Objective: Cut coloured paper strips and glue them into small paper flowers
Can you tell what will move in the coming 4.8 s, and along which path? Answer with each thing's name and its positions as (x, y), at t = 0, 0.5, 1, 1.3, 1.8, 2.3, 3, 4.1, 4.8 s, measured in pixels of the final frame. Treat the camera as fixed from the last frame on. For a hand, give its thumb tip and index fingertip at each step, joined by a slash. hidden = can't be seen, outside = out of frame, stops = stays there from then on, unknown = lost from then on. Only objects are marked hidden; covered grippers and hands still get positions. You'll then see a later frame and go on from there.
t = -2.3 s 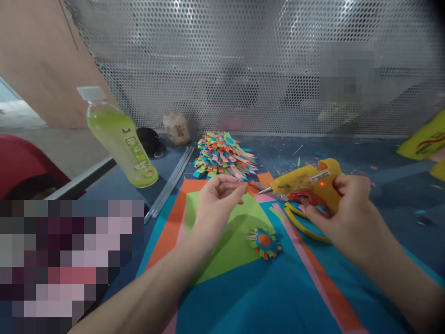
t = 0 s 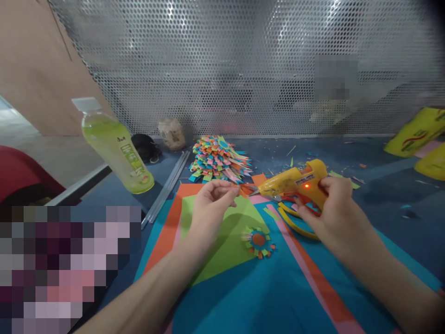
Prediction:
yellow hot glue gun: (300, 182) (297, 184) (296, 184) (297, 182) (297, 182) (295, 176) hidden (390, 205) (390, 205)
small multicoloured paper flower: (259, 241) (259, 241) (259, 241) (259, 241) (259, 241) (259, 241) (259, 241) (266, 250) (268, 213)
left hand: (241, 186)/(231, 186) (242, 187)/(232, 187) (243, 188)/(233, 187) (244, 189)/(234, 187) (240, 186)/(231, 186) (240, 186)/(230, 185) (246, 189)/(234, 186) (232, 180)/(223, 179) (245, 191)/(235, 191)
right hand: (299, 199)/(312, 188) (296, 200)/(310, 191) (297, 201)/(311, 194) (299, 200)/(311, 190) (297, 198)/(313, 191) (300, 190)/(314, 186) unknown

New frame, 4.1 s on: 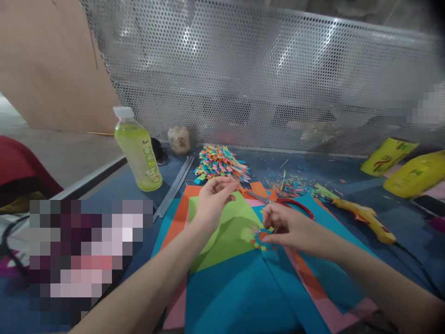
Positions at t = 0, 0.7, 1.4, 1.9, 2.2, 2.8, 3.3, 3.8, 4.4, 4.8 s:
small multicoloured paper flower: (264, 238) (266, 210) (269, 214) (268, 214) (268, 212) (268, 211) (269, 210) (268, 210) (265, 212) (267, 215)
left hand: (239, 182)/(230, 181) (247, 192)/(240, 192) (259, 199)/(251, 198) (260, 200)/(250, 196) (260, 199)/(250, 197) (261, 201)/(251, 198) (263, 201)/(251, 198) (262, 200)/(252, 196) (249, 195)/(247, 192) (267, 213)/(264, 200)
right hand: (262, 238)/(264, 226) (263, 209)/(267, 205) (267, 219)/(272, 211) (266, 219)/(272, 211) (266, 219)/(272, 210) (267, 217)/(272, 210) (267, 216)/(272, 209) (267, 215)/(272, 210) (273, 215)/(270, 213) (279, 224)/(273, 220)

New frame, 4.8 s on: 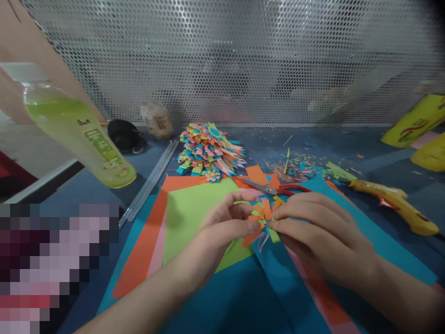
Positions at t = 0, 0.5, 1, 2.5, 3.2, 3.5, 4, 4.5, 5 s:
small multicoloured paper flower: (263, 223) (263, 223) (262, 224) (271, 197) (265, 208) (264, 212) (265, 220) (264, 218) (258, 217)
left hand: (262, 222)/(259, 197) (267, 228)/(258, 196) (265, 220)/(250, 192) (234, 187)/(229, 169) (253, 206)/(240, 181) (254, 205)/(244, 179) (251, 201)/(245, 182) (238, 194)/(243, 192) (250, 202)/(253, 207)
right hand: (281, 231)/(271, 230) (278, 233)/(270, 230) (285, 236)/(272, 233) (283, 200)/(274, 190) (264, 210)/(264, 198) (263, 215)/(262, 209) (260, 223)/(252, 215) (261, 224)/(254, 218) (262, 222)/(248, 205)

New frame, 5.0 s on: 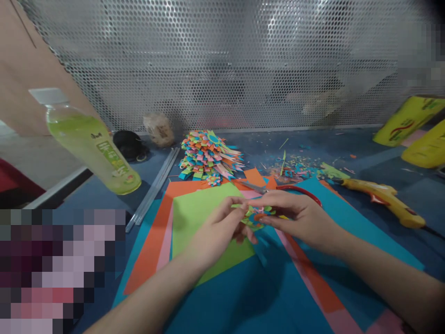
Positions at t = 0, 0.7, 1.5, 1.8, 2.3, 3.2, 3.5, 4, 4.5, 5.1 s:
small multicoloured paper flower: (256, 215) (251, 211) (251, 213) (251, 212) (253, 209) (256, 205) (253, 212) stops
left hand: (248, 202)/(251, 206) (249, 202)/(242, 191) (249, 202)/(240, 194) (251, 205)/(243, 197) (251, 201)/(243, 196) (245, 201)/(240, 195) (249, 206)/(246, 199) stops
right hand: (260, 219)/(246, 204) (273, 221)/(251, 216) (266, 211)/(272, 215) (276, 189)/(285, 194) (275, 184)/(267, 192) (266, 186)/(268, 198) (257, 204)/(256, 205) (259, 213)/(256, 201) (262, 208)/(262, 198) (263, 208)/(265, 201)

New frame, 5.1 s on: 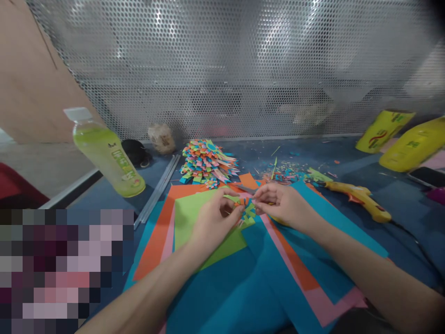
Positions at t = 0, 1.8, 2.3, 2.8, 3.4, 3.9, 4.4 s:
yellow hot glue gun: (358, 195) (358, 195) (357, 192) (351, 176) (279, 188) (275, 192) (273, 194)
small multicoloured paper flower: (247, 210) (242, 206) (243, 206) (240, 201) (236, 201) stops
left hand: (245, 206)/(239, 199) (240, 200)/(234, 196) (241, 199)/(234, 195) (236, 196)/(229, 192) stops

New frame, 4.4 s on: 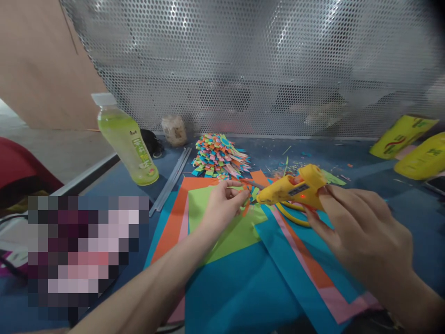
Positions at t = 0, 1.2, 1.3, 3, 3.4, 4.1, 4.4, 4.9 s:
yellow hot glue gun: (296, 188) (294, 188) (295, 188) (338, 181) (362, 193) stops
small multicoloured paper flower: (251, 196) (251, 196) (252, 195) (256, 191) (254, 186) (270, 198) (270, 199) (273, 201)
left hand: (250, 190)/(244, 187) (251, 189)/(242, 188) (251, 189)/(241, 187) (248, 190)/(244, 186) (245, 184)/(240, 178) (266, 196)/(256, 184) (268, 199)/(258, 186) (271, 201)/(261, 187)
right hand: (313, 208)/(314, 194) (314, 209)/(315, 194) (315, 209)/(316, 195) (323, 189)/(329, 181) (259, 203)/(267, 207) (277, 211)/(291, 221) stops

